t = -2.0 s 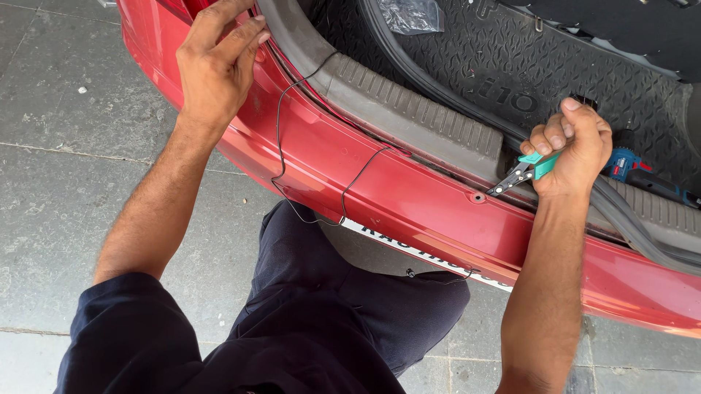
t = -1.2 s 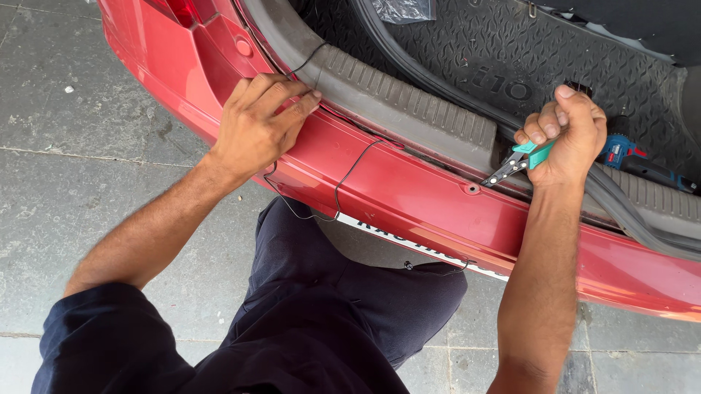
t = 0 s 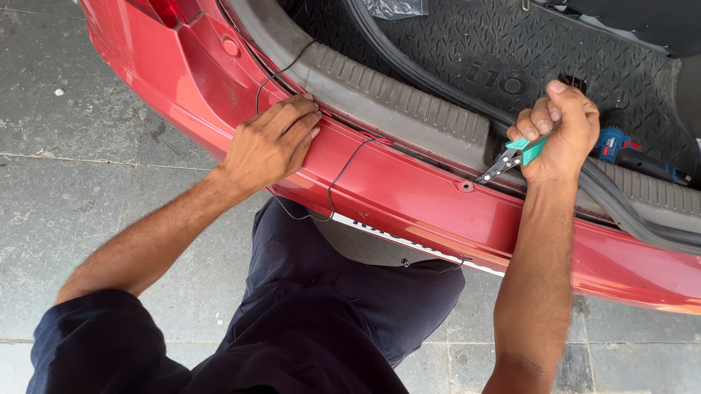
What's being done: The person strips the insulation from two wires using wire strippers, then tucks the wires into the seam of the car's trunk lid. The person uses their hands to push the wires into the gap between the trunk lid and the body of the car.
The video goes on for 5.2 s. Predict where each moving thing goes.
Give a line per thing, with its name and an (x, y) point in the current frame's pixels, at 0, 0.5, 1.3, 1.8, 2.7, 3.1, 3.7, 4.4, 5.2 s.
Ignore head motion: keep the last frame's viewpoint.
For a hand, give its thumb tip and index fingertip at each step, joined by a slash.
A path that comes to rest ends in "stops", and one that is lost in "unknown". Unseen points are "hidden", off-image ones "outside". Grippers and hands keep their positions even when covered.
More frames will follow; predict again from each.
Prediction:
teal-handled wire strippers: (518, 154) (519, 154) (519, 154) (520, 153) (507, 207) (418, 190) (453, 132) (452, 135) (405, 183)
thin red and black wire: (284, 88) (284, 87) (290, 86) (286, 88) (298, 99) stops
left hand: (312, 132)/(319, 116) (315, 134)/(325, 119) (243, 39)/(231, 12) (363, 163)/(367, 134) (375, 177)/(379, 144) (381, 179)/(383, 145) (383, 177)/(379, 144) (393, 186)/(390, 148) (378, 170)/(379, 143)
right hand: (556, 83)/(562, 118) (557, 83)/(561, 117) (559, 83)/(564, 116) (563, 83)/(567, 118) (564, 248)/(563, 247) (390, 228)/(415, 231) (482, 57)/(487, 96) (480, 66)/(485, 105) (411, 228)/(422, 232)

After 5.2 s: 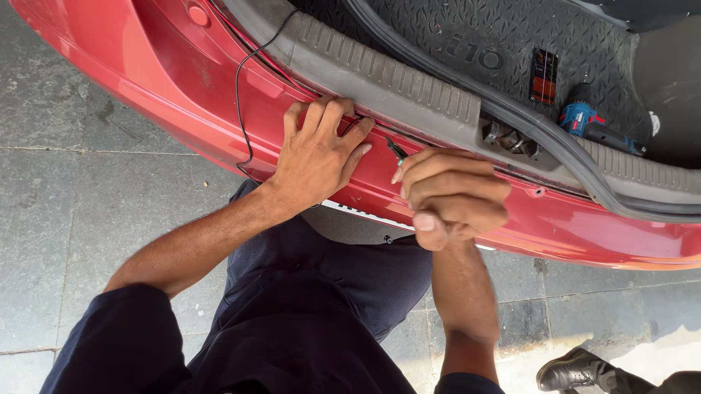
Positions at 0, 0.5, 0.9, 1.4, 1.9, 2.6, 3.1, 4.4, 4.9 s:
teal-handled wire strippers: (406, 164) (378, 165) (414, 131) (406, 155) (394, 171) (368, 156) (399, 126) (416, 133) (446, 182)
left hand: (367, 149)/(368, 121) (361, 150)/(370, 124) (356, 150)/(363, 123) (310, 110)/(318, 98) (315, 127)/(305, 92) (315, 128)/(300, 87) (303, 123)/(298, 103) (366, 156)/(364, 127) (365, 155)/(363, 128)
right hand: (417, 212)/(422, 213) (334, 219)/(362, 215) (411, 115)/(420, 144) (416, 187)/(430, 196) (387, 235)/(400, 219) (321, 208)/(350, 208) (403, 106)/(415, 136) (439, 129)/(439, 152) (473, 240)/(476, 232)

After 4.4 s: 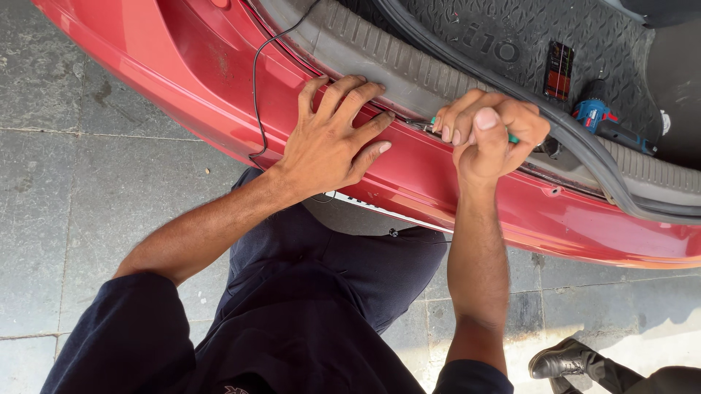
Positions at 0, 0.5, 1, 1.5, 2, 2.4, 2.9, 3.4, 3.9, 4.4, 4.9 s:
teal-handled wire strippers: (445, 127) (483, 184) (601, 176) (477, 16) (472, 26) (476, 26) (475, 25) (475, 22) (476, 16) outside (469, 5)
thin red and black wire: (301, 63) (301, 63) (293, 52) (289, 49) (293, 50) (298, 51) (300, 51) (301, 50) (302, 53) (301, 50) (314, 61)
left hand: (385, 148)/(384, 118) (384, 148)/(383, 119) (271, 72)/(250, 49) (243, 1)/outside outside outside outside outside outside outside (306, 82)/(312, 61)
right hand: (472, 124)/(466, 147) (514, 242)/(509, 233) (558, 158)/(573, 155) (447, 38)/(471, 10) (445, 42)/(464, 20) (447, 41)/(465, 18) (444, 43)/(464, 20) (445, 40)/(463, 13) (448, 42)/outside (437, 21)/outside (443, 21)/outside

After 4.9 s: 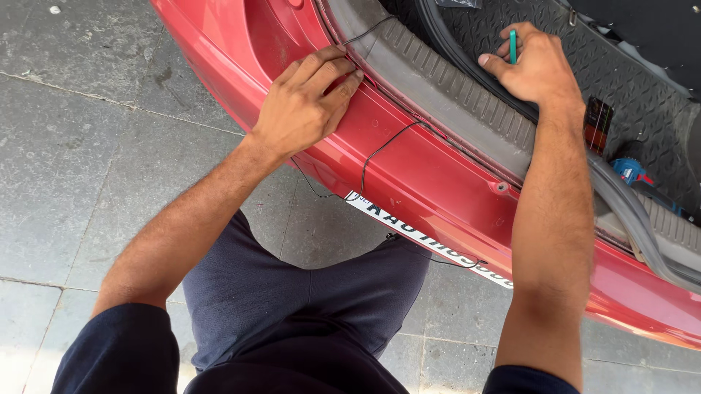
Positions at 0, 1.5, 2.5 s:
teal-handled wire strippers: (513, 49) (494, 58) outside
left hand: (350, 91)/(360, 73) (346, 59)/(323, 33) (342, 92)/(333, 76)
right hand: (485, 61)/(505, 34) (470, 79)/(494, 43) (510, 51)/(526, 9)

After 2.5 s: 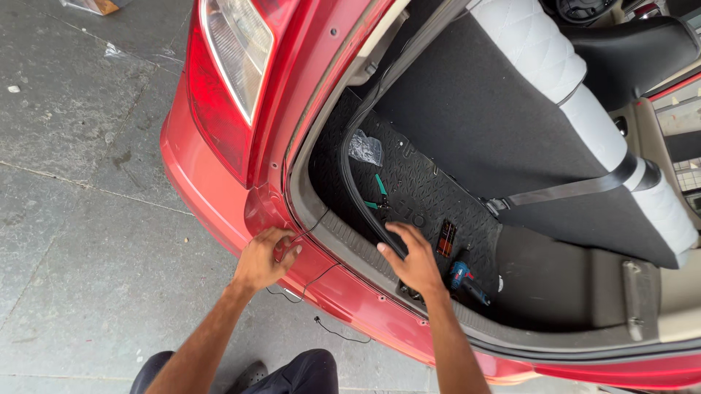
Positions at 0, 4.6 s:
left hand: (296, 249)/(291, 238) outside
right hand: (381, 247)/(389, 226) outside

